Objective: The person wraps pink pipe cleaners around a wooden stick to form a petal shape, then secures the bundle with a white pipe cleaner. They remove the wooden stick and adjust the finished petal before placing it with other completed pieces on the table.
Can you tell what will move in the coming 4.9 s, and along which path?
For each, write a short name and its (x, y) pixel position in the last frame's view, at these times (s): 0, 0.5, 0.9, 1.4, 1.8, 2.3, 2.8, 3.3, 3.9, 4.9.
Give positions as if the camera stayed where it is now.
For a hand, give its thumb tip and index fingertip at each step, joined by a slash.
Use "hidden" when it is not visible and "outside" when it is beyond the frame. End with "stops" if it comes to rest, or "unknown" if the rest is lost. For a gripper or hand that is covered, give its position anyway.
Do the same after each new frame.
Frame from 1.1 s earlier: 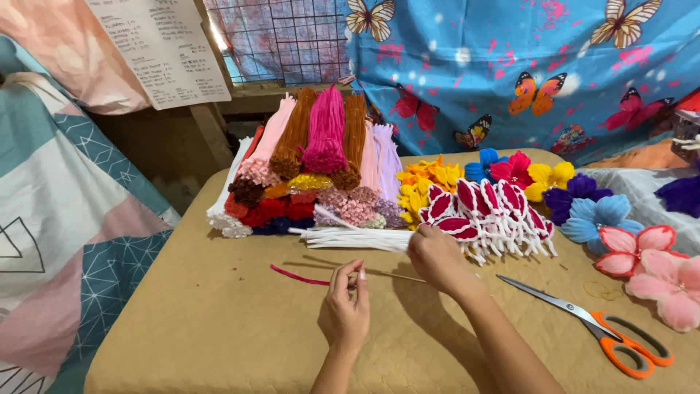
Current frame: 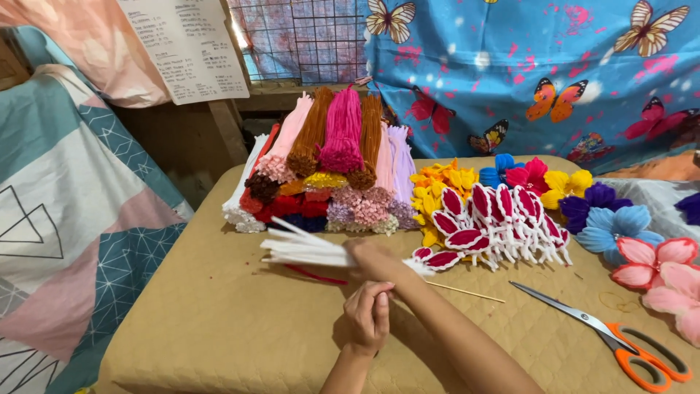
bunch of white pipe cleaners: (334, 254) (343, 276) (343, 276) (343, 276) (343, 276) (344, 277) (351, 254) (341, 262) stops
bundle of magenta pipe cleaners: (342, 129) (342, 129) (342, 129) (342, 129) (342, 129) (342, 129) (342, 129) (338, 126) (357, 125) (415, 258)
magenta petal with white edging: (440, 260) (463, 238) (439, 241) (463, 241) (434, 248) stops
left hand: (382, 295)/(392, 286) (382, 276)/(381, 266) (379, 278)/(380, 267) (382, 278)/(384, 271) (382, 277)/(383, 270) (357, 314)/(355, 255) (371, 269)/(367, 233) (340, 247)/(344, 233) (331, 236)/(330, 221) (335, 152)/(346, 170)
right hand: (352, 267)/(346, 260) (410, 274)/(404, 266) (438, 245)/(428, 256) (446, 266)/(424, 249) (432, 251)/(420, 244) (486, 221)/(487, 208) (442, 265)/(444, 255) (318, 127)/(360, 119) (362, 148)/(363, 130) (424, 321)/(419, 282)

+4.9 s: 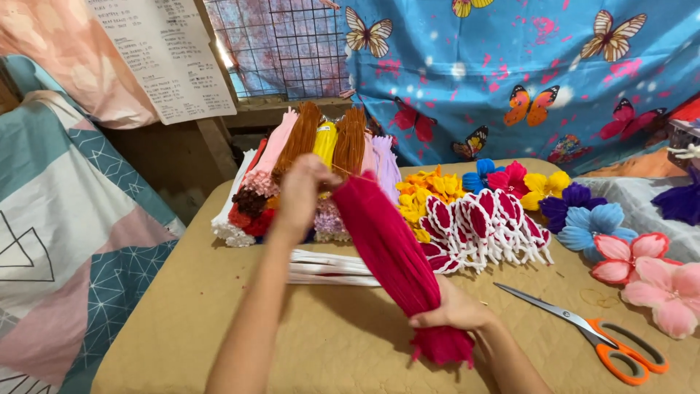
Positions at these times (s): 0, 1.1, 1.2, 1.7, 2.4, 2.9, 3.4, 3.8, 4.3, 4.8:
bundle of magenta pipe cleaners: (398, 263) (427, 286) (429, 283) (435, 297) (435, 313) (425, 318) (416, 304) (443, 260) (475, 256) (526, 239)
thin rubber band: hidden hidden hidden hidden hidden hidden hidden (453, 343) (426, 355) hidden
left hand: (316, 165)/(328, 181) (326, 242)/(325, 248) (335, 253)/(330, 256) (338, 278)/(339, 278) (350, 287)/(336, 292) (315, 278)/(321, 292) (359, 346)/(365, 341) (447, 351)/(436, 342) (408, 372)/(403, 383) (436, 369)/(426, 362)
right hand: (410, 325)/(405, 286) (465, 284)/(439, 261) (474, 285)/(443, 259) (468, 295)/(444, 278) (450, 325)/(443, 294) (434, 359)/(422, 295) (444, 330)/(443, 324) (427, 309)/(421, 294) (455, 262)/(451, 259) (464, 260)/(459, 255)

